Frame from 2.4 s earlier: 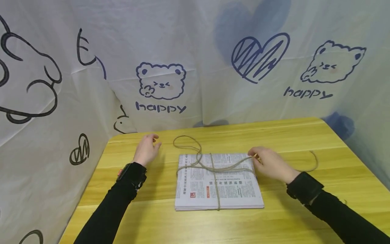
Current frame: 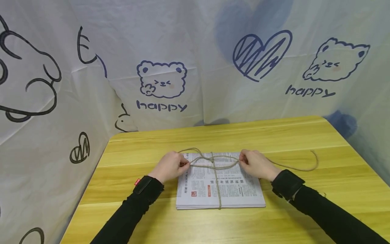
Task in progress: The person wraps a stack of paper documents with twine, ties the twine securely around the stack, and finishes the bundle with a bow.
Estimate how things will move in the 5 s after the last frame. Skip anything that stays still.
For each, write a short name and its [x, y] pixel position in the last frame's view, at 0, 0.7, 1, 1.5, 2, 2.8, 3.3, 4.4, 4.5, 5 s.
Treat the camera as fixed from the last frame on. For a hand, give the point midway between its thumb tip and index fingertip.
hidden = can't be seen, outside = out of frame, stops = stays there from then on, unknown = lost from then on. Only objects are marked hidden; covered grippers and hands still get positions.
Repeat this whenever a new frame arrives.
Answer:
left hand: [189, 162] [182, 160] [182, 160] [184, 159] [186, 160] [194, 162] [202, 165] [213, 166] [218, 167] [216, 153]
right hand: [236, 160] [217, 187] [219, 188] [219, 187] [218, 188] [219, 184] [225, 178] [251, 165] [251, 160] [250, 151]

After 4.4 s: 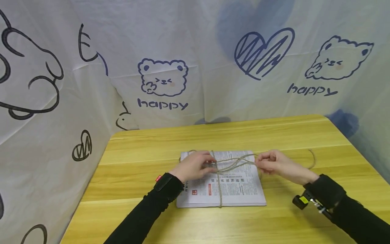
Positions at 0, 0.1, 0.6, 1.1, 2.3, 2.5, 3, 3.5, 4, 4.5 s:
brown twine: [218, 167] [219, 167] [214, 163] [212, 164] [208, 168] [208, 168] [211, 161] [215, 161] stops
left hand: [214, 165] [219, 165] [217, 152] [211, 150] [181, 149] [179, 144] [147, 136] [142, 162] [195, 160] [191, 166]
right hand: [252, 164] [252, 159] [251, 150] [247, 155] [237, 161] [241, 159] [260, 162] [258, 161] [253, 159] [251, 154]

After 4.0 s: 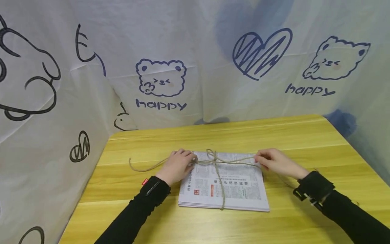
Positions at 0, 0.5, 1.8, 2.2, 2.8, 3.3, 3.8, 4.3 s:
stack of newspapers: [223, 180] [223, 180] [223, 180] [223, 181] [215, 180] [211, 178] stops
brown twine: [215, 161] [214, 162] [220, 162] [219, 163] [219, 167] [220, 169] stops
left hand: [193, 161] [190, 167] [195, 209] [194, 204] [184, 165] [202, 176] [198, 177] [181, 175]
right hand: [251, 160] [249, 154] [242, 138] [239, 153] [240, 176] [235, 160] [236, 172] [242, 180]

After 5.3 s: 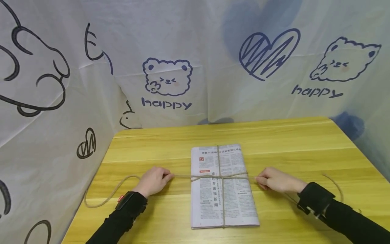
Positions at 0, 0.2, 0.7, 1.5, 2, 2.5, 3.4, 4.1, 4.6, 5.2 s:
left hand: [171, 177] [172, 176] [173, 165] [176, 149] [169, 141] [151, 127] [166, 123] [184, 122] [208, 120] [214, 146]
right hand: [256, 181] [256, 181] [257, 168] [260, 146] [261, 141] [267, 126] [254, 118] [234, 130] [225, 131] [224, 130]

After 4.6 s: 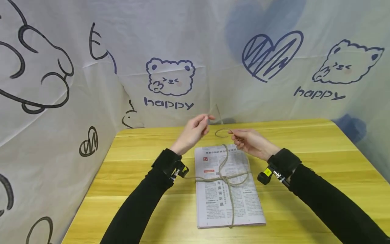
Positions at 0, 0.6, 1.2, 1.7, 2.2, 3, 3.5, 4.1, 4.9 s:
left hand: [210, 120] [216, 146] [219, 153] [216, 163] [207, 141] [195, 147] [217, 150] [206, 153] [188, 146]
right hand: [227, 131] [226, 130] [224, 135] [222, 138] [221, 140] [226, 140] [221, 141] stops

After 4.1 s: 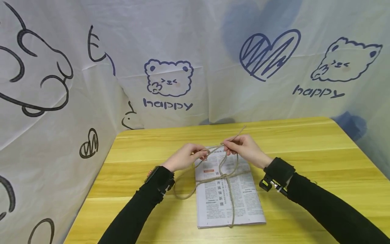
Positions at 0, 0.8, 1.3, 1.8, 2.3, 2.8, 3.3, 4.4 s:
left hand: [205, 153] [187, 146] [198, 147] [210, 156] [202, 158] [197, 156] [201, 166] [175, 154]
right hand: [221, 142] [221, 140] [219, 139] [218, 139] [219, 139] [219, 141] [218, 142] [218, 156]

